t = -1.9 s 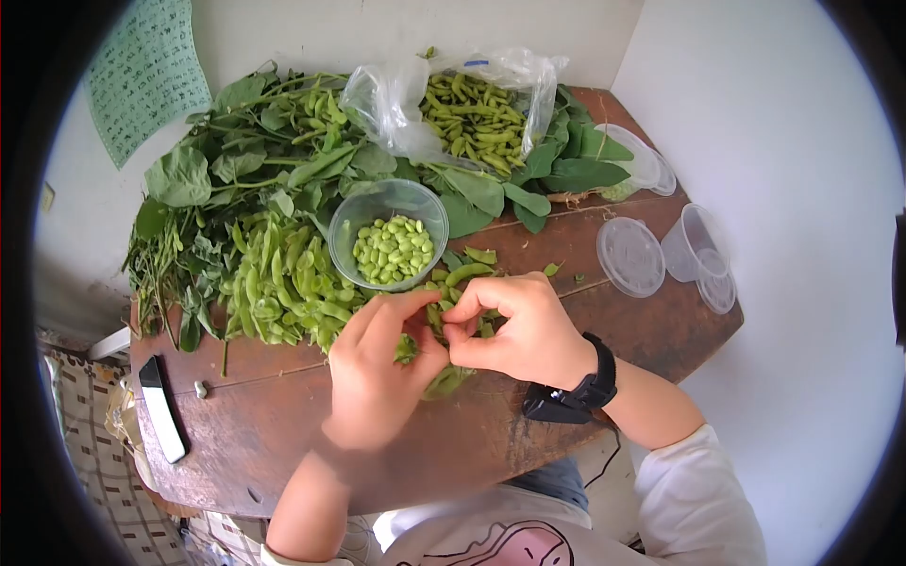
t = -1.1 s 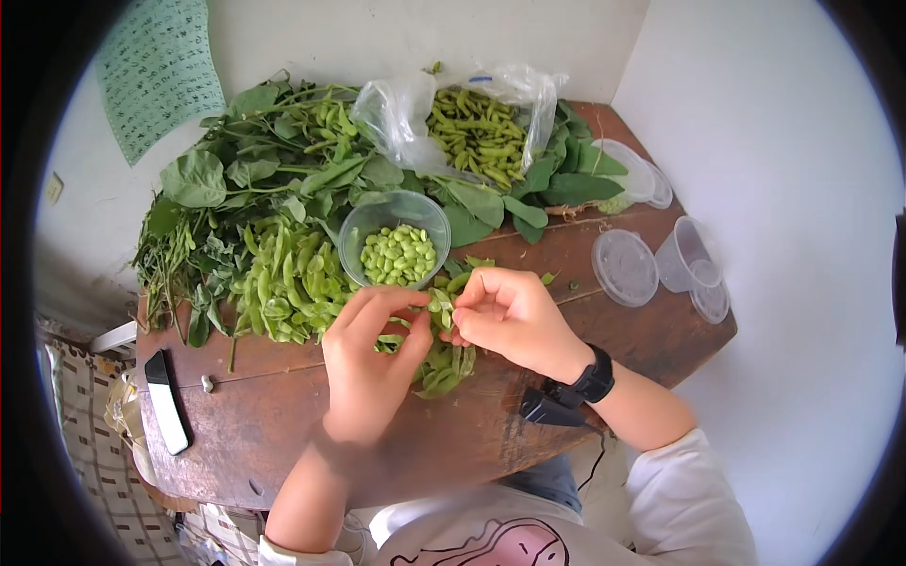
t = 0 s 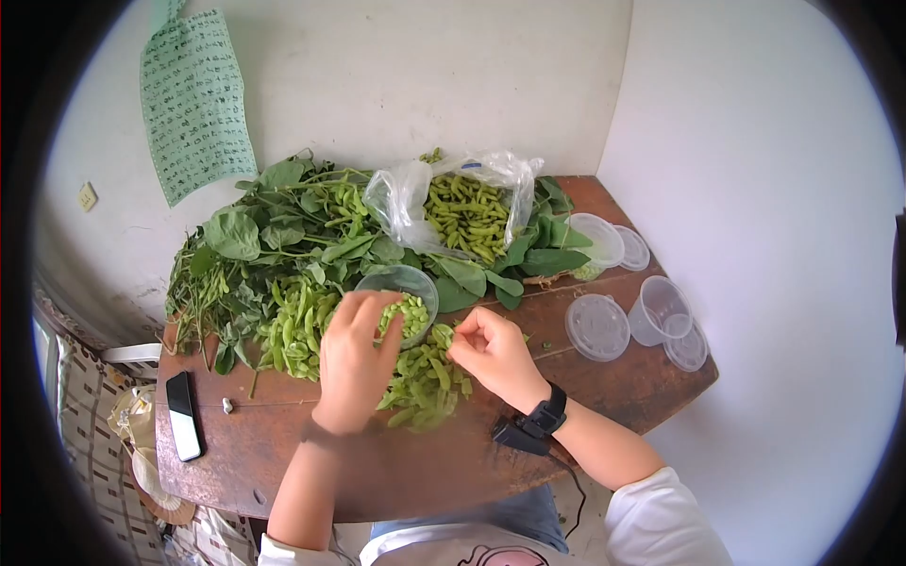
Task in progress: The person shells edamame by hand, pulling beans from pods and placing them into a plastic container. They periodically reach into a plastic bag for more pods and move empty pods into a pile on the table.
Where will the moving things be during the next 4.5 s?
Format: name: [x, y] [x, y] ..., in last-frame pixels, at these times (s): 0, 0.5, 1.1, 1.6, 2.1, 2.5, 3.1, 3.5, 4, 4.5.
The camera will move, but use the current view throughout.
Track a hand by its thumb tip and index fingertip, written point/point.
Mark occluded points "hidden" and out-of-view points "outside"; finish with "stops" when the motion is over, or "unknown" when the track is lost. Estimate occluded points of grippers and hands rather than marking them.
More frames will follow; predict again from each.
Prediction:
plump green edamame pod: hidden hidden hidden hidden hidden [437, 285] [418, 373] [405, 369] [410, 379] [412, 382]
left hand: [389, 314]/[386, 303] [428, 353]/[423, 338] [371, 325]/[370, 292] [371, 354]/[370, 333] [363, 350]/[360, 334] [363, 357]/[358, 341] [410, 384]/[405, 368] [402, 381]/[396, 360] [404, 389]/[396, 379] [405, 390]/[399, 382]
right hand: [451, 343]/[457, 341] [441, 351]/[442, 341] [460, 328]/[451, 321] [495, 281]/[495, 286] [488, 258]/[496, 257] [447, 293]/[455, 278] [427, 385]/[411, 365] [423, 376]/[411, 356] [424, 384]/[430, 379] [429, 389]/[431, 385]

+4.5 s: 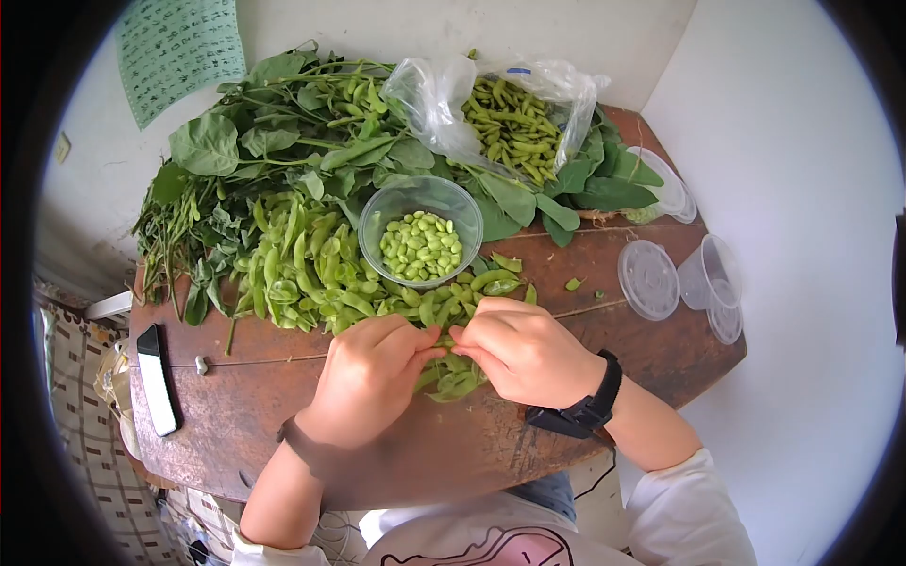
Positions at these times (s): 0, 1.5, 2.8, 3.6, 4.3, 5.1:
plump green edamame pod: [444, 341] [474, 294] [451, 330] [454, 330] [454, 330] [461, 334]
left hand: [434, 352]/[428, 342] [438, 352]/[444, 346] [442, 347]/[433, 339] [445, 351]/[438, 345] [451, 353]/[440, 342] [452, 352]/[451, 350]
right hand: [467, 352]/[473, 347] [470, 318]/[456, 290] [463, 341]/[474, 322] [466, 341]/[471, 320] [469, 338]/[475, 320] [468, 349]/[481, 330]

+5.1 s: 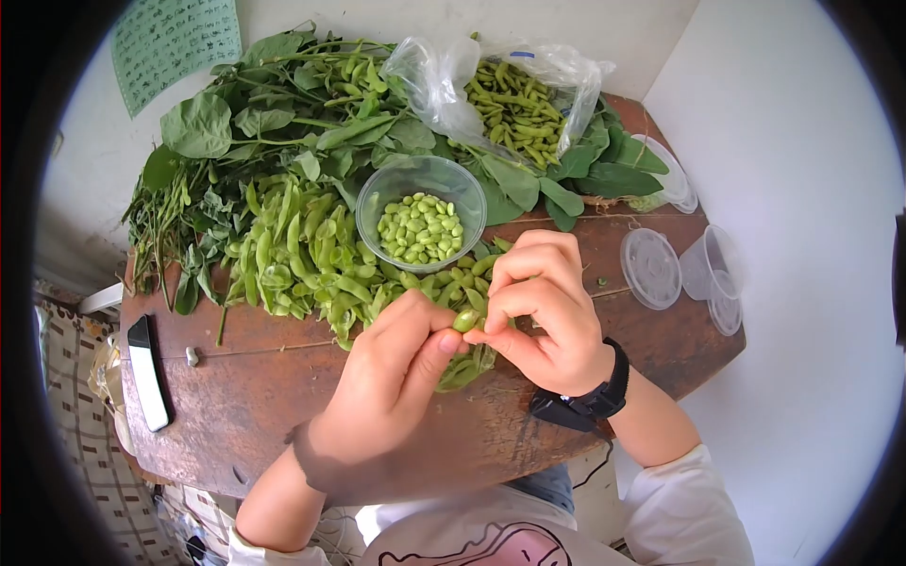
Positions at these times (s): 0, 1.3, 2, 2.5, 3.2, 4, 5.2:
plump green edamame pod: [466, 320] [462, 312] [461, 323] [466, 315] [445, 309] [449, 317] [473, 242]
left hand: [456, 339]/[455, 337] [449, 322]/[454, 335] [443, 322]/[454, 357] [444, 333]/[439, 320] [427, 330]/[423, 321] [435, 338]/[432, 332] [418, 306]/[405, 292]
right hand: [473, 337]/[489, 316] [478, 320]/[450, 302] [471, 336]/[456, 315] [471, 328]/[461, 306] [457, 332]/[452, 296] [459, 336]/[450, 302] [482, 255]/[497, 236]

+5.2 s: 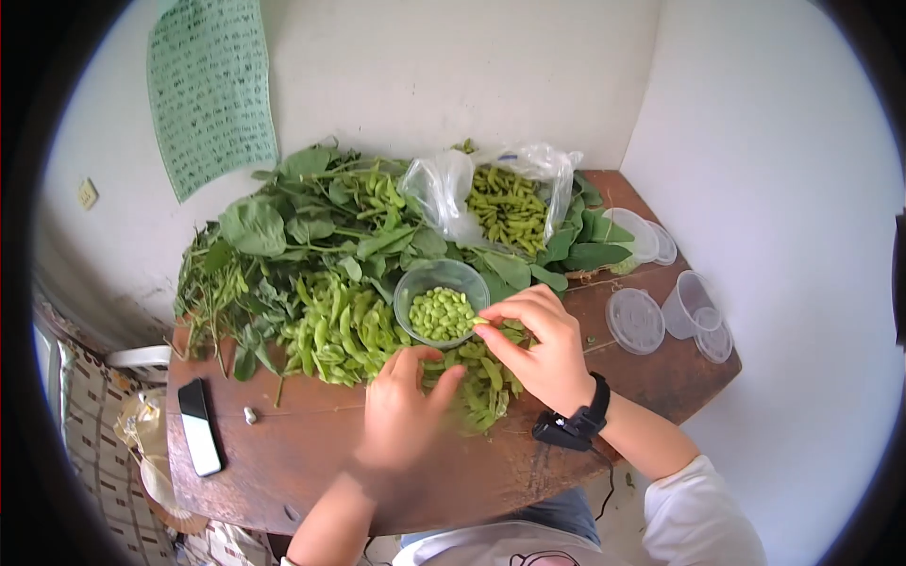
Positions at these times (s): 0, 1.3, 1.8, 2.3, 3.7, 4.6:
plump green edamame pod: [478, 321] [468, 374] [470, 379] [446, 369] [468, 376] [470, 380]
left hand: [445, 368]/[435, 360] [467, 386]/[459, 374] [468, 391]/[461, 381] [436, 371]/[446, 354] [461, 380]/[467, 371] [464, 383]/[470, 371]
right hand: [485, 330]/[494, 316] [478, 372]/[476, 364] [479, 377]/[479, 371] [475, 390]/[483, 370] [477, 382]/[483, 366] [483, 385]/[482, 371]

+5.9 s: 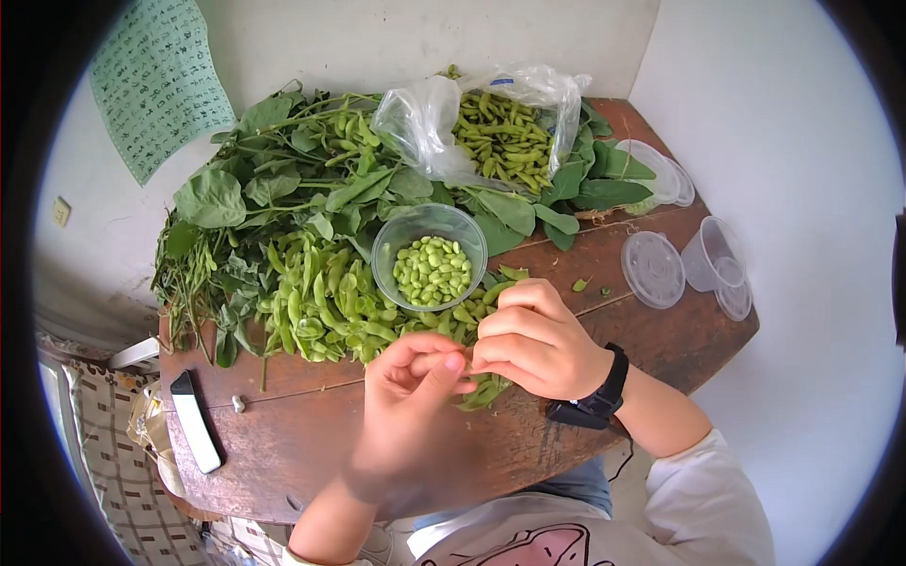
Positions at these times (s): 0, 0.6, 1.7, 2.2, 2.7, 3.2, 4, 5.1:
left hand: [452, 358]/[455, 343] [451, 363]/[450, 344] [464, 369]/[462, 349] [461, 369]/[449, 328] [451, 362]/[426, 316] [462, 374]/[439, 353] [455, 363]/[448, 348] [461, 366]/[454, 340]
right hand: [479, 370]/[485, 357] [480, 355]/[470, 335] [479, 361]/[482, 345] [479, 360]/[479, 344] [475, 363]/[469, 339] [479, 362]/[474, 347] [478, 357]/[465, 336] [477, 358]/[473, 335]

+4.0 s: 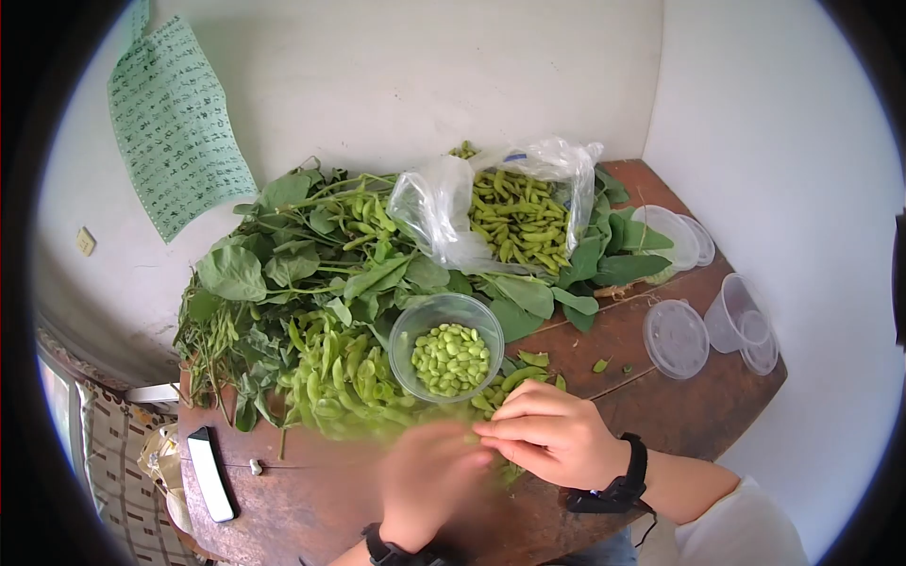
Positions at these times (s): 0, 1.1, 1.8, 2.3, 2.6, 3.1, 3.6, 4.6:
plump green edamame pod: [473, 436] [478, 440] [487, 445] [478, 441] [483, 446] [487, 456] [463, 439] [486, 464]
left hand: [471, 449]/[465, 435] [477, 453]/[469, 429] [484, 457]/[478, 440] [473, 447]/[478, 428] [481, 454]/[483, 430] [489, 471]/[484, 448] [451, 440]/[467, 429] [501, 473]/[499, 446]
right hand: [492, 447]/[478, 428] [491, 447]/[487, 426] [498, 448]/[494, 433] [490, 452]/[485, 436] [489, 456]/[485, 445] [486, 463]/[483, 448] [502, 448]/[489, 438] [499, 464]/[495, 452]

